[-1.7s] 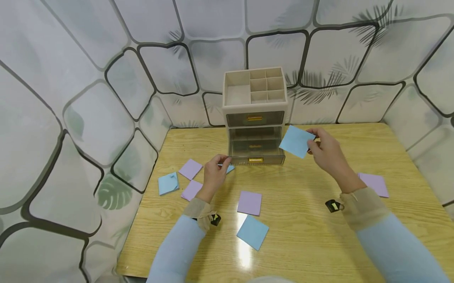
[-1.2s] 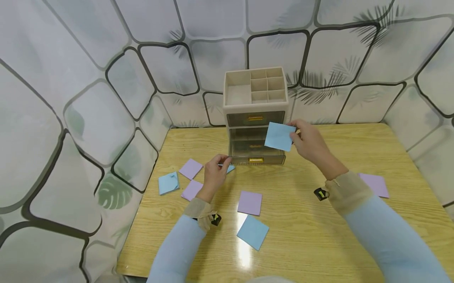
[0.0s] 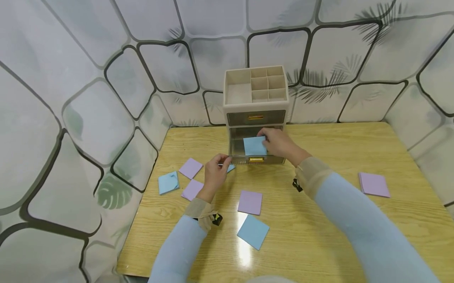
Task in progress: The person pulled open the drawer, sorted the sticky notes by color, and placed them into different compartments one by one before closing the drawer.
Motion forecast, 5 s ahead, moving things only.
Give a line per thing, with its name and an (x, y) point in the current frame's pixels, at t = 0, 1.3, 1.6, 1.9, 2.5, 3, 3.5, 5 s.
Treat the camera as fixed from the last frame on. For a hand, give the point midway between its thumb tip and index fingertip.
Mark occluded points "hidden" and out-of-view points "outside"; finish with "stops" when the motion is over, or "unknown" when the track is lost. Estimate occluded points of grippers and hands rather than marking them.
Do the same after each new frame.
left hand: (231, 158) (231, 158) (231, 158) (230, 158) (214, 167) (214, 165) (219, 164) (219, 165)
right hand: (259, 138) (263, 146) (261, 143) (260, 140) (291, 156) (288, 155) (284, 157) (282, 157)

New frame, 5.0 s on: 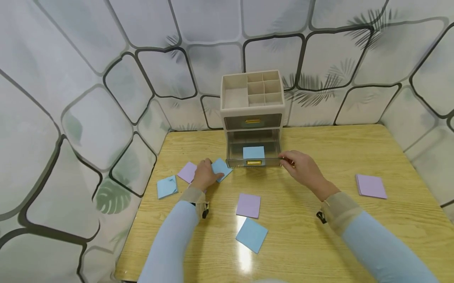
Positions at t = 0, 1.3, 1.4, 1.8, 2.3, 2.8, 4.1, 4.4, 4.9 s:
blue sticky note pad: (221, 168) (204, 148) (203, 146) (207, 144) (220, 140) (238, 138) (256, 148) (255, 149) (256, 151)
left hand: (217, 169) (195, 146) (194, 145) (198, 142) (211, 136) (230, 132) (251, 138) (249, 140) (247, 144)

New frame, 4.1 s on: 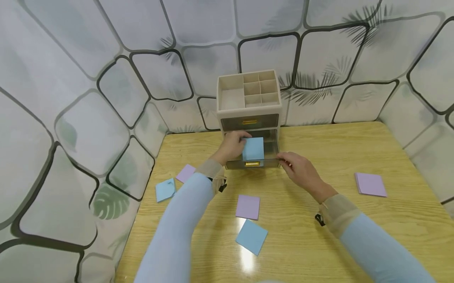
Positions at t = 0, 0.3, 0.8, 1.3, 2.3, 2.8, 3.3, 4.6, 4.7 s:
left hand: (249, 138) (247, 141) (245, 145) (247, 147) (243, 137) (228, 163) (230, 205) (252, 227) (252, 227)

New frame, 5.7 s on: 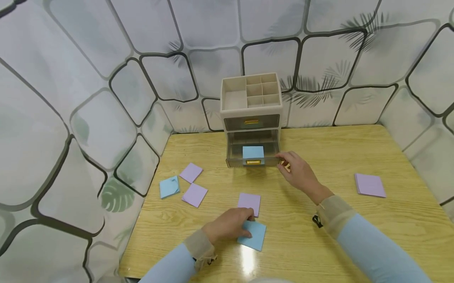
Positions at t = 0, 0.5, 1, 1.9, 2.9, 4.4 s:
blue sticky note pad: (253, 235) (251, 234) (246, 232) (231, 205) (237, 153) (254, 148)
left hand: (251, 230) (253, 222) (246, 221) (231, 194) (230, 144) (246, 139)

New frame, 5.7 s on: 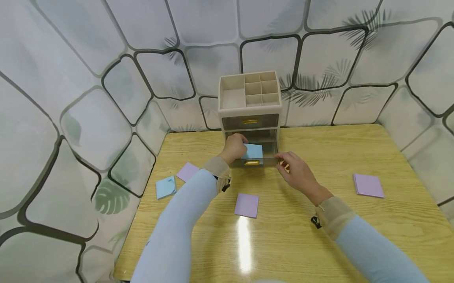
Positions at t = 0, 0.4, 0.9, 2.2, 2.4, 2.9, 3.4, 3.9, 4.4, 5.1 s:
left hand: (245, 146) (245, 146) (244, 145) (160, 190) (162, 193) (168, 192) (168, 191) (165, 190) (160, 187) (156, 184)

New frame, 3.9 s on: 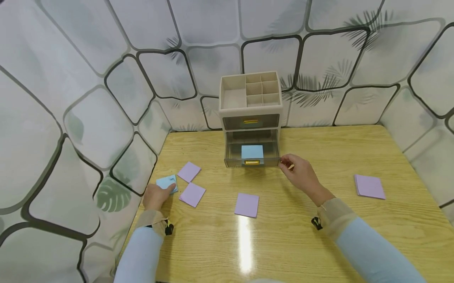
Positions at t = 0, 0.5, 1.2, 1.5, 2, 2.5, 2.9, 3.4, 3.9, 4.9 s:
creased blue sticky note pad: (167, 185) (166, 184) (161, 182) (160, 176) (170, 160) (189, 147) (208, 143) (236, 139) (251, 143) (254, 149)
left hand: (166, 188) (161, 186) (157, 183) (155, 177) (164, 159) (182, 145) (201, 137) (231, 130) (246, 133) (248, 141)

